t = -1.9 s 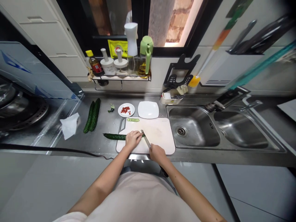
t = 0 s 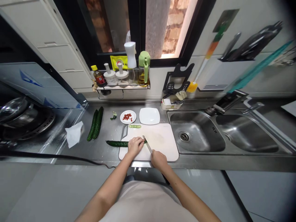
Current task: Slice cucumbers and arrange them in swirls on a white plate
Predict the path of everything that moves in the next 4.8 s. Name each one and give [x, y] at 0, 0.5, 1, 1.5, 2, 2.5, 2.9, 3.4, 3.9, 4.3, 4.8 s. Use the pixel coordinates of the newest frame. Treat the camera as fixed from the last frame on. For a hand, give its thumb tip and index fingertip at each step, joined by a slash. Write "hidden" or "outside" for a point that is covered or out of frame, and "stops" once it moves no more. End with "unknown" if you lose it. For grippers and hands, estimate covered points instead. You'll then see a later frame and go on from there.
kitchen knife with black handle: [149, 148] [147, 144] [146, 142] [146, 142] [148, 145] [150, 148] [153, 151] [156, 146] [158, 147] stops
thin cucumber slice: hidden hidden hidden hidden hidden hidden [146, 140] [146, 140] [147, 140] [147, 142] [141, 135]
left hand: [143, 141]/[145, 141] [143, 141]/[144, 141] [143, 142]/[145, 141] [143, 142]/[145, 141] [143, 142]/[145, 141] [144, 142]/[145, 141] [143, 141]/[144, 140] [139, 137]/[140, 137] [146, 139]/[146, 137] [147, 141]/[148, 140] [141, 134]/[140, 134]
right hand: [153, 154]/[152, 155] [150, 149]/[150, 149] [150, 148]/[149, 148] [150, 148]/[149, 148] [152, 150]/[151, 151] [154, 154]/[154, 155] [158, 156]/[157, 157] [162, 151]/[161, 150] [163, 151]/[162, 144] [163, 153]/[162, 146] [166, 153]/[165, 148]

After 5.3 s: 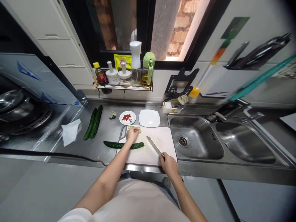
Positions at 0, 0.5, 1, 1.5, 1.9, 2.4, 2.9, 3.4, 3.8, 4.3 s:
kitchen knife with black handle: [158, 150] [158, 150] [157, 150] [157, 150] [157, 150] [156, 149] [156, 150] [151, 147] [148, 147] [148, 147]
left hand: [139, 131]/[138, 131] [138, 128]/[140, 127] [138, 128]/[140, 128] [138, 128]/[140, 128] [136, 129]/[137, 128] [134, 139]/[135, 138] [140, 143]/[142, 143] stops
right hand: [162, 156]/[162, 157] [162, 155]/[162, 157] [162, 155]/[161, 157] [162, 155]/[162, 157] [161, 155]/[161, 156] [161, 155]/[161, 156] [160, 154]/[160, 156] [154, 153]/[154, 155] [151, 153]/[151, 155] [151, 154]/[151, 155]

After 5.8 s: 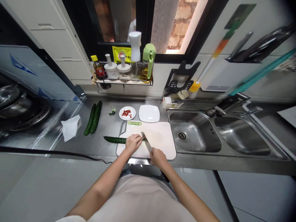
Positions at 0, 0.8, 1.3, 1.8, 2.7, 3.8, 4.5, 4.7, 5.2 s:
right hand: [152, 151]/[151, 152] [151, 150]/[150, 151] [150, 148]/[149, 149] [150, 149]/[149, 148] [150, 149]/[148, 149] [149, 149]/[148, 149] [150, 150]/[149, 150] [148, 147]/[147, 147] [149, 147]/[148, 147]

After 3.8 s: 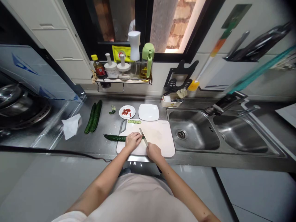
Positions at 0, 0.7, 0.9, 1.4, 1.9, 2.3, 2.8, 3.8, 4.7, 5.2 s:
kitchen knife with black handle: [145, 141] [146, 140] [145, 138] [145, 139] [147, 144] [149, 148] [154, 146] [156, 146] [158, 143] [159, 143]
thin cucumber slice: hidden hidden hidden hidden hidden hidden hidden [145, 137] [141, 123] [141, 122]
left hand: [141, 137]/[142, 137] [141, 137]/[142, 137] [141, 137]/[142, 137] [141, 137]/[142, 137] [141, 137]/[142, 136] [141, 137]/[142, 136] [141, 137]/[142, 136] [149, 138]/[149, 137] [139, 123]/[140, 122] [139, 121]/[141, 121]
right hand: [149, 147]/[148, 147] [149, 147]/[148, 148] [148, 144]/[147, 145] [149, 145]/[147, 145] [152, 151]/[151, 152] [153, 155]/[153, 156] [158, 153]/[158, 152] [160, 153]/[160, 144] [164, 150]/[163, 145] [165, 151]/[164, 146]

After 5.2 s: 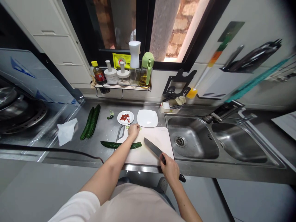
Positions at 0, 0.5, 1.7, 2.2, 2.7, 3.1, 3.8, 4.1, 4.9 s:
long cucumber with a cut end: [120, 146] [120, 146] [117, 142] [105, 141] stops
thin cucumber slice: [140, 128] [139, 128] [140, 128] [140, 128] [140, 128] [140, 128] [140, 128] [140, 129] [137, 142]
left hand: [138, 127]/[139, 127] [136, 128]/[136, 127] [122, 143]/[122, 137] [112, 138]/[108, 135] [112, 138]/[108, 135] [113, 137]/[109, 132] [139, 129]/[139, 128] [139, 129]/[140, 128] [135, 141]/[136, 139]
right hand: [163, 160]/[162, 154] [161, 158]/[160, 153] [159, 154]/[160, 154] stops

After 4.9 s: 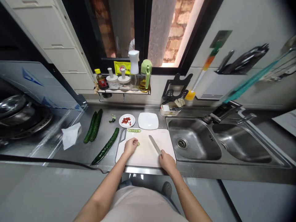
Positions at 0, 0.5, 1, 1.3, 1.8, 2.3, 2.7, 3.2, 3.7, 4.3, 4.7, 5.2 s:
kitchen knife with black handle: [157, 147] [151, 150] [148, 154] [148, 154] [149, 153] [148, 152] [147, 151] [148, 152] [147, 151] [147, 150] [148, 151] [151, 155]
right hand: [162, 155]/[161, 154] [156, 155]/[157, 157] [154, 159]/[154, 160] [154, 160]/[154, 160] [155, 158]/[154, 159] [154, 158]/[153, 157] [153, 156]/[152, 156] [154, 157]/[153, 157] [154, 156]/[152, 156] [154, 156]/[152, 156] [156, 159]/[154, 158] [157, 162]/[156, 162]

